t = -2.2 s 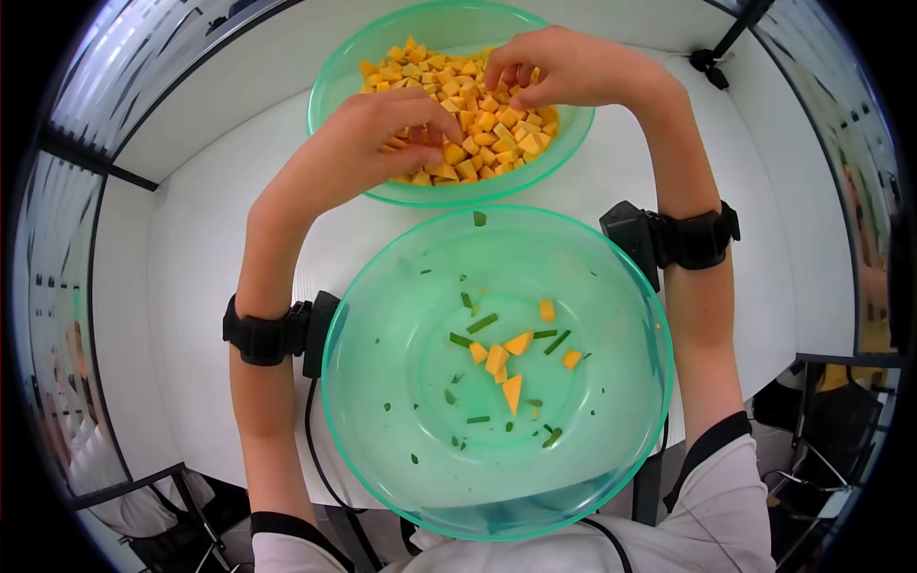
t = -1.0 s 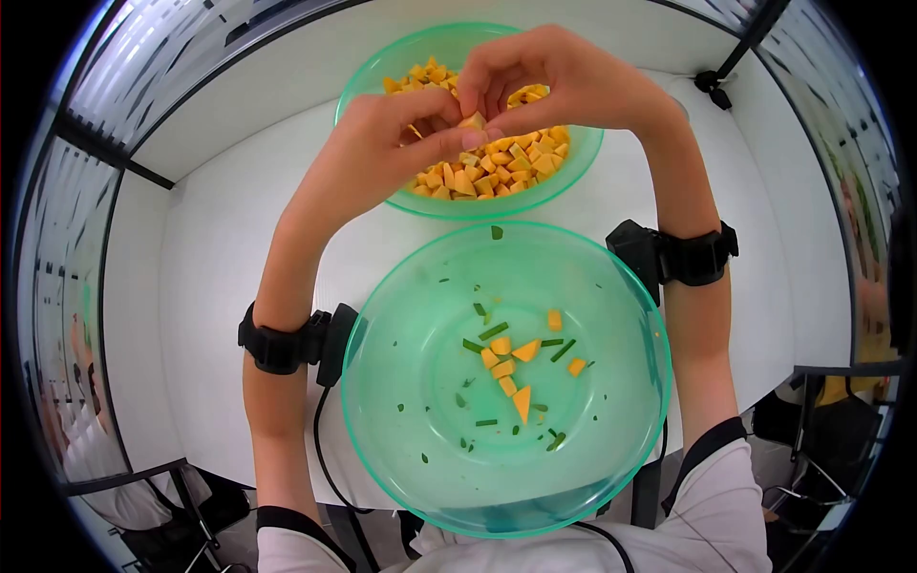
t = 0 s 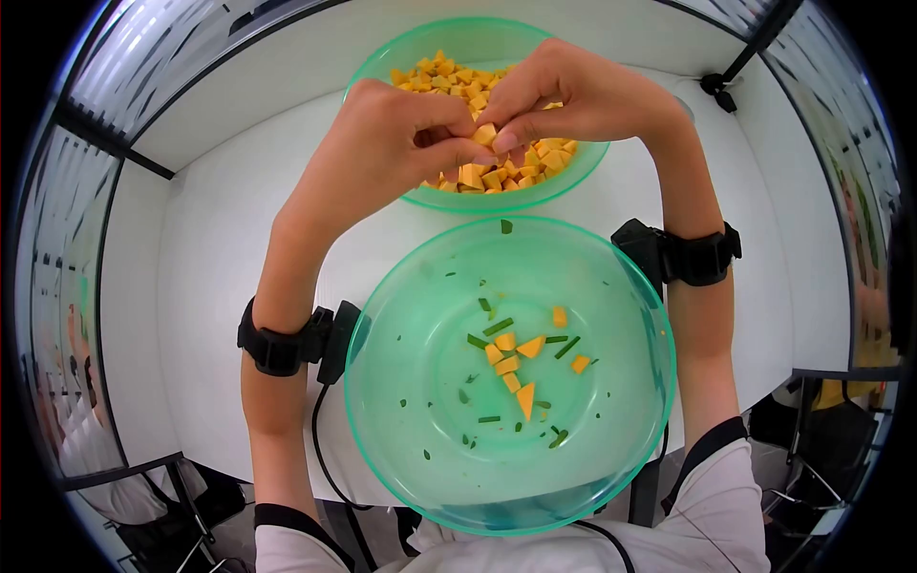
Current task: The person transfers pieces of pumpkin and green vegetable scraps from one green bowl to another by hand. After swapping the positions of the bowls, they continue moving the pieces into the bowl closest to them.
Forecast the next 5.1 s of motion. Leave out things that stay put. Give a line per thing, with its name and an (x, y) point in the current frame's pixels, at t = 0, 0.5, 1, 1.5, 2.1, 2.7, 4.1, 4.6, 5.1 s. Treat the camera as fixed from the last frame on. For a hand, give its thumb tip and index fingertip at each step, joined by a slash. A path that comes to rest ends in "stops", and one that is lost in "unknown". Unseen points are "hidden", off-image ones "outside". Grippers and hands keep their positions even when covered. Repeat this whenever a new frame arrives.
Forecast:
small green leaf scrap: (506, 226) (506, 226) (506, 226) (506, 226) (506, 226) (506, 226) (506, 226) (506, 226) (529, 232)
orange pumpkin piece: (484, 135) (482, 135) (474, 191) (538, 451) stops
orange pumpkin piece: hidden hidden hidden hidden hidden (493, 189) (476, 339) stops
left hand: (471, 145)/(458, 150) (469, 149)/(457, 147) (462, 223)/(459, 190) (453, 152)/(452, 129) (443, 162)/(448, 140) (468, 205)/(475, 180) (498, 249)/(509, 221) (507, 247)/(510, 222) (514, 238)/(505, 225)
right hand: (499, 155)/(481, 137) (494, 146)/(479, 138) (503, 161)/(495, 146) (523, 122)/(517, 113) (518, 154)/(504, 125) (514, 141)/(509, 122) (554, 215)/(544, 195) (571, 213)/(568, 188) (578, 227)/(581, 214)

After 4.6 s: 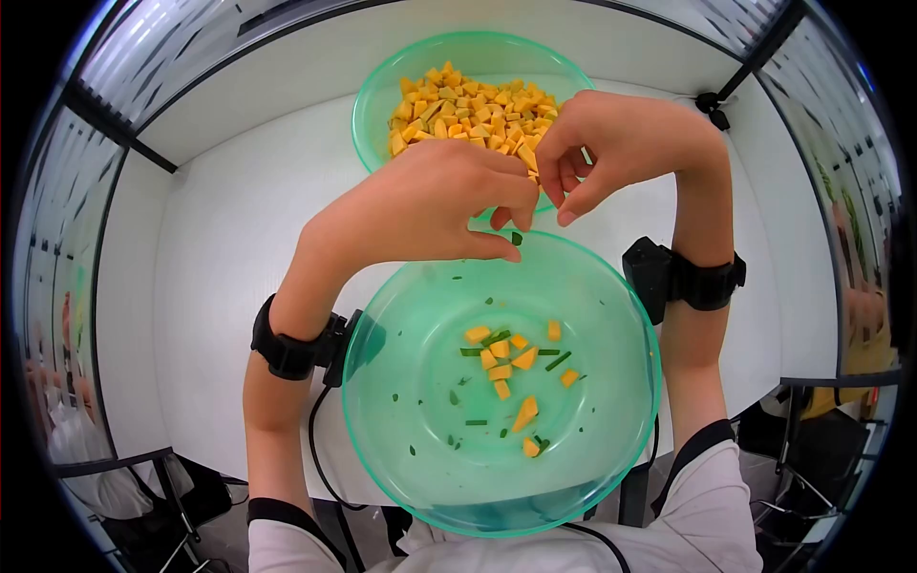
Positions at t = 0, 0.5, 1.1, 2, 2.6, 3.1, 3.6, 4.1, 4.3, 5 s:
large green plastic bowl: (502, 382) (502, 382) (502, 382) (502, 382) (497, 362) (499, 361) (499, 361) (499, 377) (499, 388) (499, 388)
oblong pumpkin piece: hidden hidden hidden hidden hidden hidden hidden hidden (531, 173) (517, 336)
left hand: (506, 252)/(509, 228) (513, 244)/(505, 231) (495, 290)/(493, 273) (481, 259)/(477, 228) (478, 197)/(465, 181) (447, 160)/(441, 148) (436, 172)/(445, 166) (457, 190)/(448, 174) (454, 174)/(446, 161) (416, 150)/(432, 139)
right hand: (567, 222)/(565, 199) (573, 235)/(576, 223) (557, 254)/(560, 242) (533, 152)/(501, 114) (528, 167)/(521, 141) (530, 151)/(521, 145) (529, 164)/(529, 146) (537, 145)/(539, 130) (554, 176)/(540, 154) (540, 149)/(531, 133)

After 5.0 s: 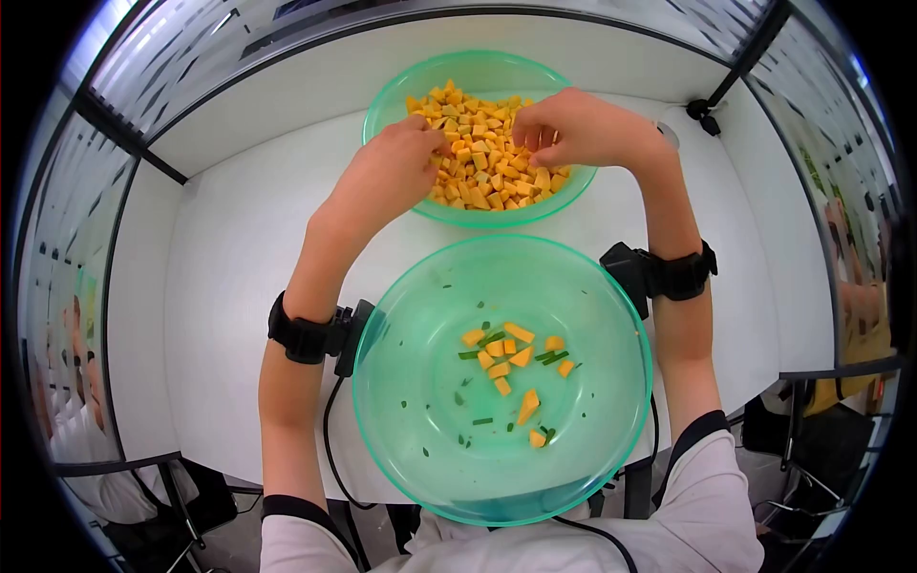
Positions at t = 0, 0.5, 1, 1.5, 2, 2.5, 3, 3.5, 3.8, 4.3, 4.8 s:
orange pumpkin piece: hidden (422, 152) (566, 401) stops
orange pumpkin piece: hidden hidden hidden (518, 145) (526, 322) stops
orange pumpkin piece: hidden hidden hidden hidden hidden hidden hidden (522, 184) (532, 291) (490, 328) (490, 328)
left hand: (423, 163)/(437, 153) (438, 158)/(440, 145) (468, 171)/(467, 164) (442, 167)/(441, 156) (437, 170)/(440, 159) stops
right hand: (537, 160)/(529, 145) (530, 167)/(528, 154) (535, 168)/(522, 153) (521, 153)/(515, 145) (525, 171)/(520, 165) (571, 156)/(559, 145) (567, 160)/(558, 143) (535, 191)/(522, 172) (549, 253)/(522, 239) (551, 167)/(536, 137) (544, 154)/(524, 137)

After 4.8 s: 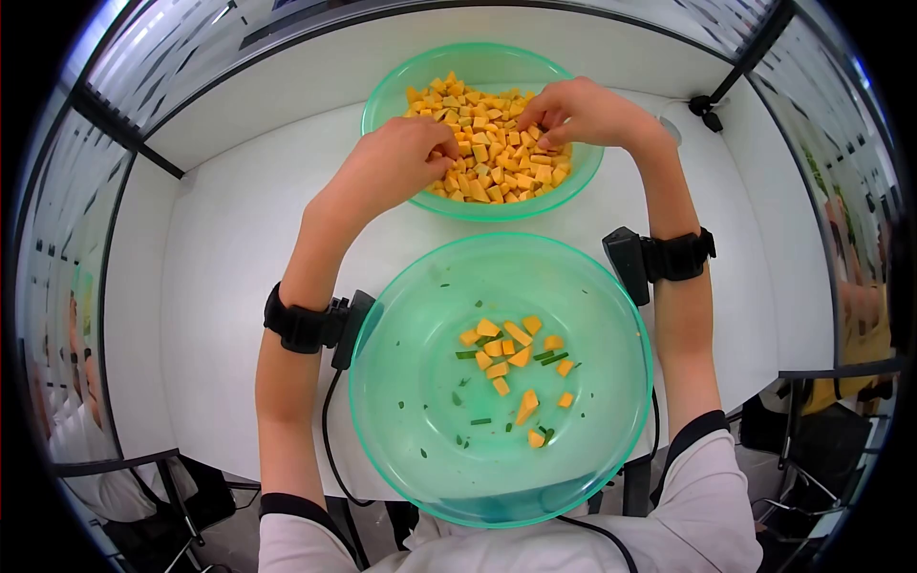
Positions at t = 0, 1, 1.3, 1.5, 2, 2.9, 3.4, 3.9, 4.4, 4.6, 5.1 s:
orange pumpkin piece: hidden hidden hidden (488, 287) (435, 366) stops
orange pumpkin piece: hidden hidden hidden hidden hidden hidden hidden (512, 183) (515, 302) stops
left hand: (442, 158)/(444, 157) (456, 152)/(444, 154) (478, 165)/(475, 164) (489, 275)/(503, 235) (481, 243)/(486, 199) (432, 154)/(444, 137) (435, 154)/(449, 133) (439, 153)/(450, 135) (442, 162)/(451, 144) (443, 161)/(449, 150) (448, 164)/(447, 151)
right hand: (545, 147)/(526, 130) (509, 111)/(513, 106) (507, 121)/(509, 113) (508, 121)/(510, 113) (512, 119)/(512, 111) (498, 152)/(494, 139) (498, 150)/(496, 139) (524, 179)/(516, 164) (524, 161)/(518, 145) (532, 155)/(523, 141) (543, 156)/(536, 143)

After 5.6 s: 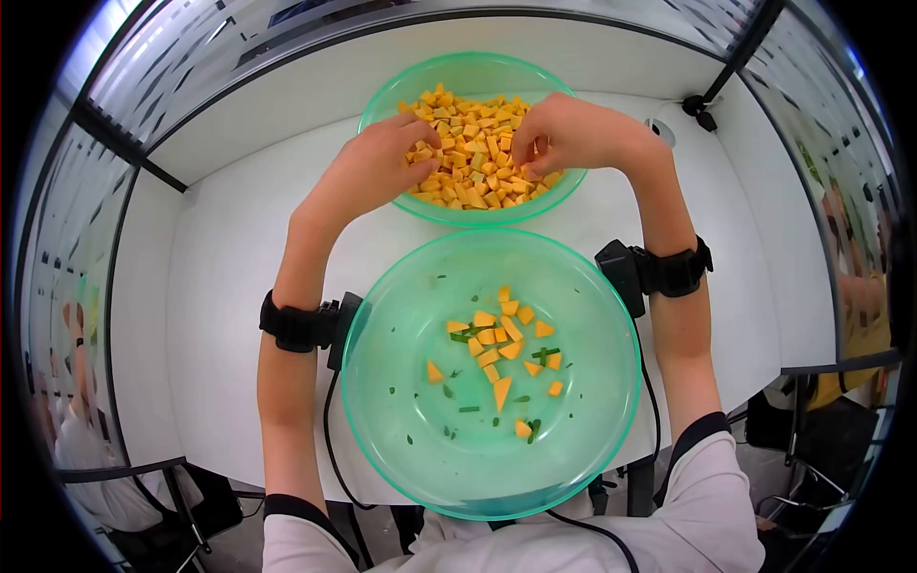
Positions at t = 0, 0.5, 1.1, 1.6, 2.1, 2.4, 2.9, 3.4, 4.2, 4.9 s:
orange pumpkin piece: (524, 170) (435, 354) stops
orange pumpkin piece: hidden hidden hidden (517, 166) (520, 323) stops
oblong pumpkin piece: hidden hidden hidden hidden hidden (440, 163) (444, 329) stops
orange pumpkin piece: hidden hidden hidden hidden hidden hidden hidden (518, 244) (495, 345) (495, 345)
orange pumpkin piece: hidden hidden hidden hidden hidden hidden hidden hidden (455, 217) (474, 309)
left hand: (425, 166)/(430, 149) (429, 168)/(439, 148) (427, 169)/(437, 154) (425, 171)/(427, 158) (428, 173)/(436, 159) (433, 173)/(434, 161) (452, 201)/(460, 183) (425, 173)/(425, 163) (443, 198)/(452, 192) (426, 160)/(430, 160)
right hand: (536, 176)/(527, 163) (525, 220)/(502, 208) (546, 163)/(534, 155) (527, 171)/(521, 161) (520, 177)/(515, 161) (521, 163)/(514, 149) (512, 174)/(506, 169) (536, 235)/(518, 227) (498, 170)/(492, 168) (554, 230)/(524, 213)

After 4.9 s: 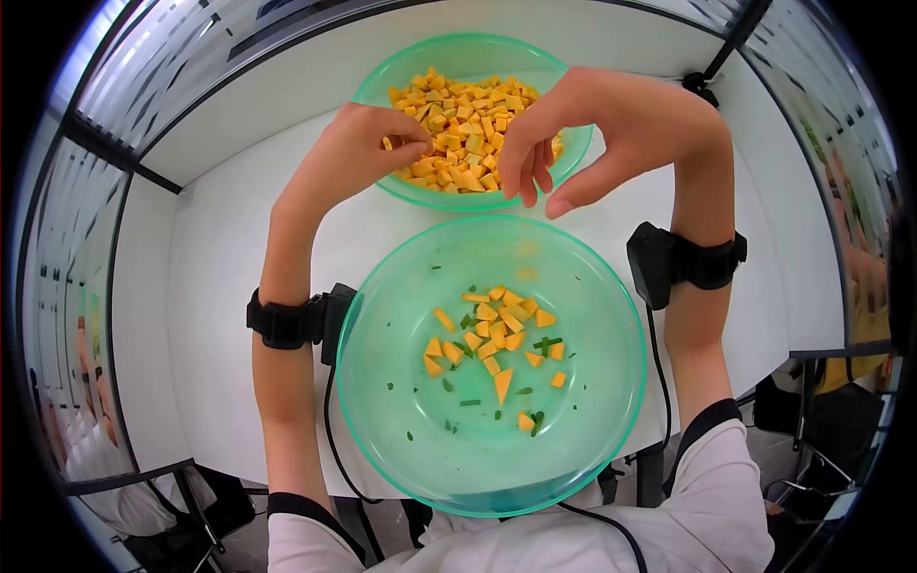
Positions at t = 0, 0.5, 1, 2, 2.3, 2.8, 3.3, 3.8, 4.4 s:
orange pumpkin piece: (527, 251) (530, 300) stops
orange pumpkin piece: hidden hidden hidden hidden (510, 133) (523, 169) (515, 295) stops
left hand: (419, 145)/(422, 144) (424, 144)/(413, 149) (402, 126)/(398, 123) (398, 139)/(405, 130) (401, 130)/(393, 134) (410, 130)/(393, 132) (411, 136)/(395, 136) (409, 129)/(398, 136) (412, 142)/(411, 132)
right hand: (554, 211)/(521, 194) (520, 172)/(512, 155) (531, 130)/(546, 124) (519, 130)/(504, 118) (519, 143)/(513, 128) (539, 180)/(516, 160) (522, 129)/(525, 116) (527, 132)/(518, 107) (527, 137)/(514, 108)

